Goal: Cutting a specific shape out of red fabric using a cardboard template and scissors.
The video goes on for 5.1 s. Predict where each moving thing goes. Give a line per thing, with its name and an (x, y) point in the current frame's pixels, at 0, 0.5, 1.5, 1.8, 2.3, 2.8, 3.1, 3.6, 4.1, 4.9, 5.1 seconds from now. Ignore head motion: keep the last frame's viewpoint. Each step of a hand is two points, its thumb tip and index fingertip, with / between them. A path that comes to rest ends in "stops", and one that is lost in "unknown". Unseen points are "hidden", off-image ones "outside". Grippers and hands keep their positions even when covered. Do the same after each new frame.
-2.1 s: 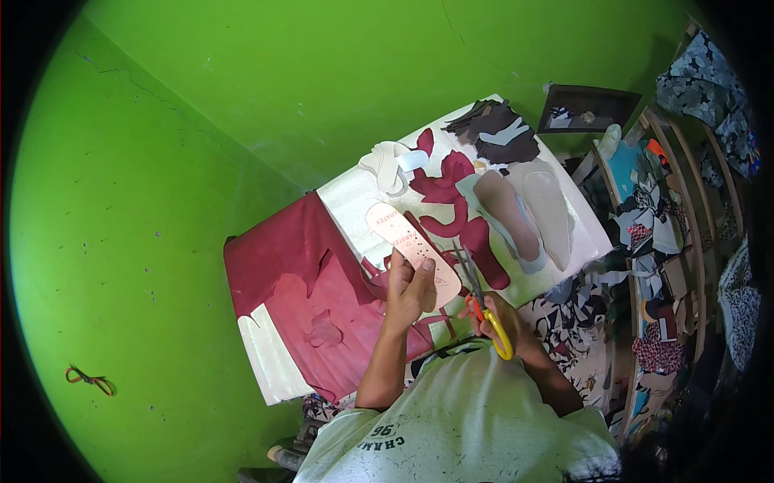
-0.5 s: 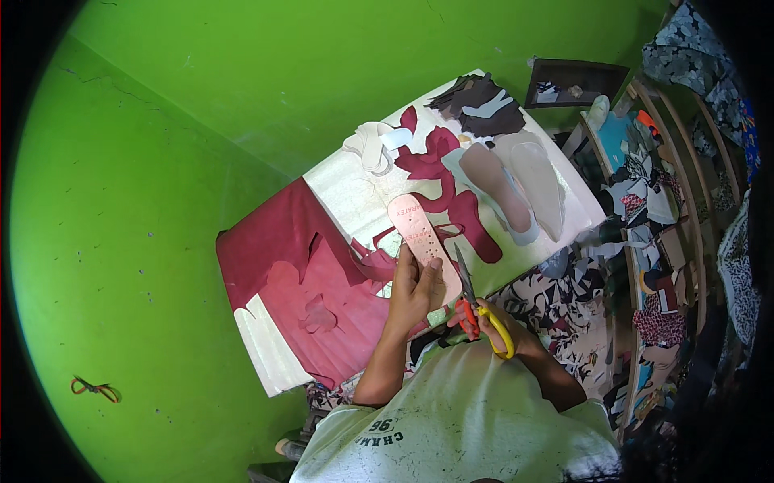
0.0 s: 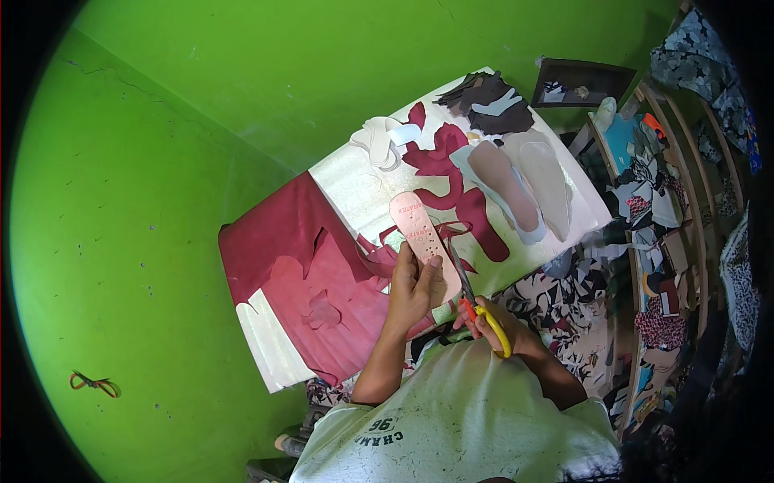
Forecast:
pale pink cardboard template: (424, 245) (422, 247) (425, 254) (430, 255) (436, 258) (438, 259) (438, 258) (420, 256) (417, 261) (425, 273) (409, 267)
scissors with yellow and orange handles: (472, 303) (465, 304) (462, 306) (465, 307) (470, 308) (471, 307) (471, 307) (459, 301) (491, 272) (479, 272) (478, 292)
red fabric sole-shaped piece: hidden hidden hidden hidden hidden hidden hidden hidden (426, 251) (432, 267) (425, 266)
left hand: (436, 258)/(429, 242) (431, 260)/(425, 243) (436, 269)/(424, 236) (439, 269)/(429, 240) (446, 274)/(440, 249) (447, 274)/(442, 250) (446, 274)/(441, 250) (431, 268)/(425, 242) (431, 273)/(422, 252) (406, 256)/(398, 240) (387, 250)/(383, 237)
right hand: (476, 318)/(464, 314) (468, 326)/(455, 319) (472, 334)/(453, 321) (470, 331)/(459, 321) (466, 325)/(459, 316) (465, 324)/(457, 310) (463, 321)/(457, 313) (459, 332)/(454, 312) (456, 305)/(467, 271) (467, 302)/(477, 285) (479, 322)/(475, 307)

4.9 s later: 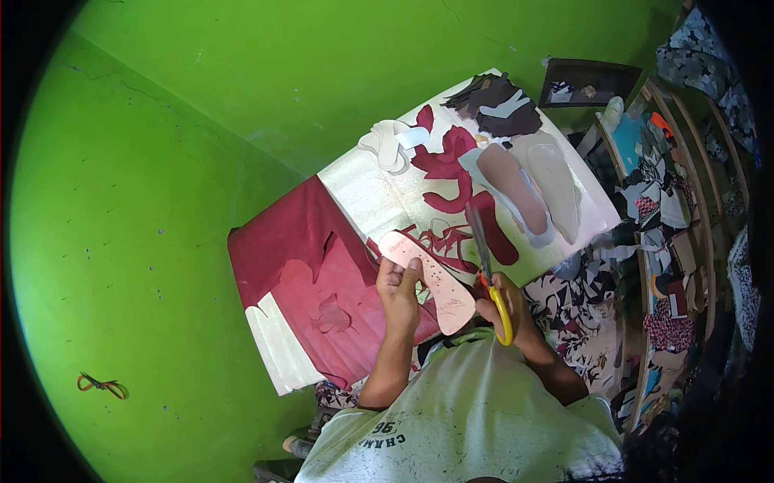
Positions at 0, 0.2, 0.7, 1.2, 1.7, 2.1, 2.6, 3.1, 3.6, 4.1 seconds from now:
pale pink cardboard template: (434, 278) (419, 272) (431, 271) (449, 278) (452, 283) (453, 285) (458, 291) (458, 293) stops
scissors with yellow and orange handles: (489, 277) (487, 296) (488, 310) (491, 309) (486, 308) stops
red fabric sole-shaped piece: (441, 272) (435, 271) (442, 265) (460, 271) hidden hidden hidden hidden hidden hidden
left hand: (416, 261)/(408, 245) (397, 255)/(393, 242) (413, 249)/(408, 234) (434, 255)/(431, 240) (438, 261)/(435, 241) (439, 263)/(437, 245) (446, 270)/(441, 246) (448, 272)/(444, 248) (453, 279)/(452, 259) (448, 277)/(445, 255)
right hand: (476, 307)/(486, 289) (488, 326)/(485, 312) (496, 335)/(487, 324) (487, 318)/(476, 323) (480, 312)/(473, 325) (487, 313)/(462, 322) (483, 316)/(469, 322) (484, 319)/(466, 323) (483, 324)/(472, 313) (486, 335)/(470, 319)

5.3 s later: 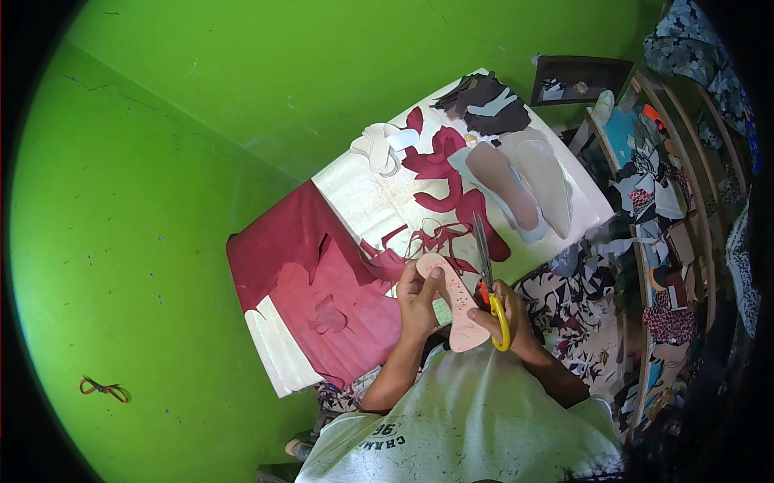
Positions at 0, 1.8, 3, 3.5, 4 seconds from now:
pale pink cardboard template: (458, 301) (450, 304) (394, 311) (343, 324) (303, 341)
scissors with yellow and orange handles: (489, 285) (462, 300) (414, 307) (383, 313) (352, 333)
left hand: (436, 272)/(435, 265) (429, 281)/(426, 274) (380, 286)/(385, 280) (330, 295)/(337, 289) (291, 312)/(292, 302)
right hand: (473, 317)/(491, 303) (455, 330)/(482, 286) (403, 335)/(430, 309) (372, 339)/(379, 320) (345, 358)/(350, 327)

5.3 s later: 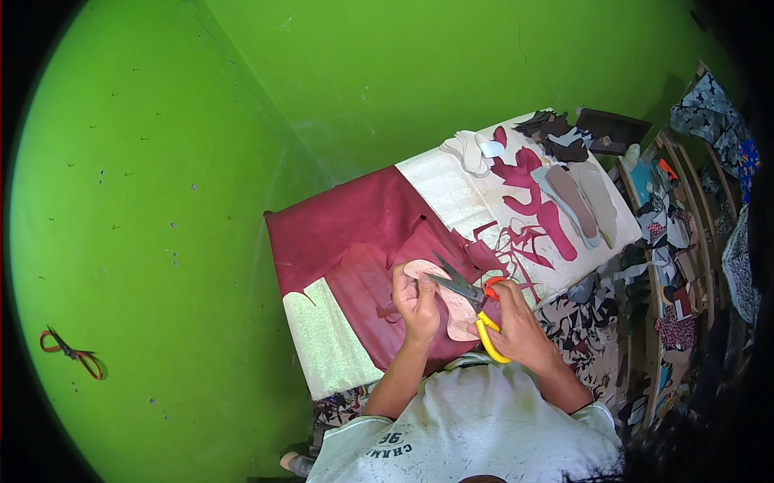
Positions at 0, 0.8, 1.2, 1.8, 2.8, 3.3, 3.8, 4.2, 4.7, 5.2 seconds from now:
pale pink cardboard template: (451, 299) (445, 301) (445, 299) (454, 290) (482, 267) (501, 267) (527, 276) (543, 288) (522, 292) (484, 304)
scissors with yellow and orange handles: (476, 301) (463, 305) (463, 300) (471, 294) (516, 268) (520, 252) (520, 252) (520, 252) (520, 252) (515, 258)
red fabric sole-shaped piece: hidden hidden hidden hidden (497, 251) (515, 257) (550, 241) (558, 231) stops
left hand: (427, 275)/(421, 271) (415, 270)/(413, 270) (421, 268)/(418, 268) (428, 263)/(425, 261) (461, 237)/(465, 234) (487, 240)/(487, 239) (520, 253)/(516, 245) (556, 269)/(552, 258) (522, 269)/(515, 261) (462, 279)/(468, 277)
right hand: (474, 328)/(493, 286) (456, 333)/(481, 303) (453, 328)/(482, 297) (461, 321)/(488, 292) (523, 276)/(530, 264) (532, 264)/(524, 250) (568, 231)/(565, 227) (558, 212)/(556, 207) (545, 203)/(544, 197) (526, 270)/(524, 258)

